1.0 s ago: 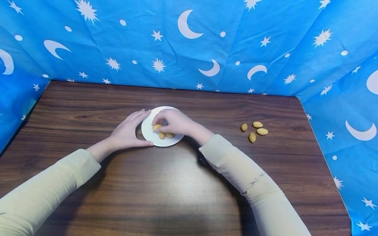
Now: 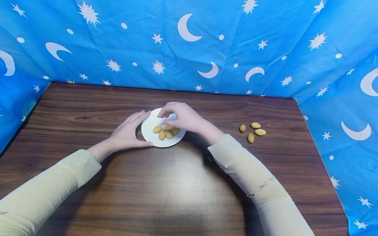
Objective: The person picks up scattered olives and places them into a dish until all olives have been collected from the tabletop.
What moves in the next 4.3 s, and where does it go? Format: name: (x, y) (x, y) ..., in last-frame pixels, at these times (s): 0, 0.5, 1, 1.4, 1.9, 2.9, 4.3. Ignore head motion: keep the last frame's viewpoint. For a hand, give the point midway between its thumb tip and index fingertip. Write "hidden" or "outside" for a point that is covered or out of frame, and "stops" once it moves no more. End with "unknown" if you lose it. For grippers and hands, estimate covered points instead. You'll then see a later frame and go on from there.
yellow olive: (242, 128) (242, 128) (242, 128) (242, 128) (242, 128) (243, 128) (210, 121)
right hand: (154, 119) (173, 112) (197, 109) (219, 109) (231, 116) (234, 127) (199, 120)

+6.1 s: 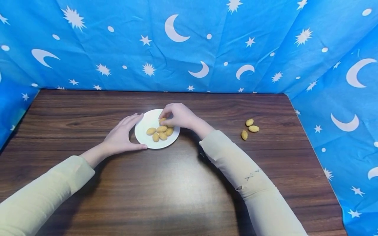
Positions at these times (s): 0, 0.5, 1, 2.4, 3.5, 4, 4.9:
right hand: (153, 121) (154, 121) (160, 115) (214, 124) (234, 132) (235, 133) (232, 130)

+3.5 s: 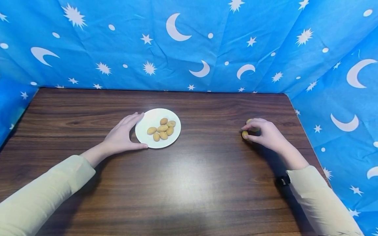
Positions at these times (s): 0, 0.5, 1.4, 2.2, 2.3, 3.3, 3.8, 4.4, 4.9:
yellow olive: (245, 135) (244, 133) (240, 131) (214, 124) (211, 124) (180, 117) (172, 118) stops
right hand: (234, 132) (235, 133) (232, 130) (206, 123) (203, 123) (172, 117) (165, 117) (165, 117) (172, 115)

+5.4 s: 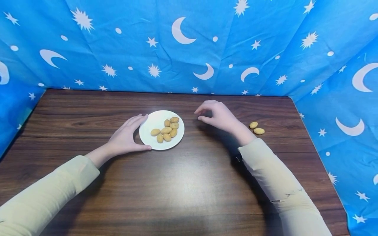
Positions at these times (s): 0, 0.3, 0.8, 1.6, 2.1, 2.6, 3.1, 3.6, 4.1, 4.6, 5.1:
yellow olive: (253, 125) (253, 125) (253, 125) (253, 125) (253, 126) (253, 125) (250, 120) (232, 116) (214, 114) (194, 115) (174, 117)
right hand: (189, 115) (201, 114) (222, 116) (244, 121) (245, 122) (244, 123) (240, 118) (222, 115) (203, 113) (185, 113) (165, 116)

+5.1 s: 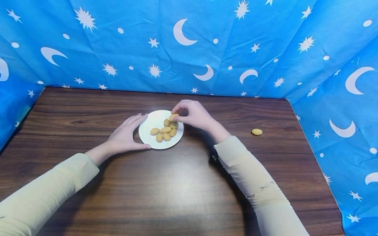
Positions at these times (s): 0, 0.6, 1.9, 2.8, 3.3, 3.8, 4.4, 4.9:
yellow olive: (174, 117) (162, 123) (159, 127) stops
right hand: (165, 116) (154, 122) (154, 125) (178, 117) (198, 118) (220, 121) (241, 125) (247, 129)

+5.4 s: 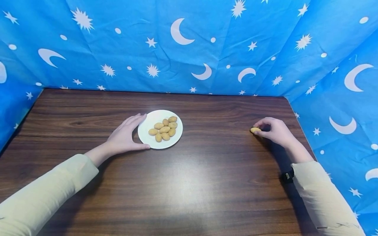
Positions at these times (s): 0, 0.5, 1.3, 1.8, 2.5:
yellow olive: (255, 130) (245, 125) (204, 112) (177, 110) (159, 118)
right hand: (244, 129) (235, 124) (195, 112) (168, 110) (150, 118)

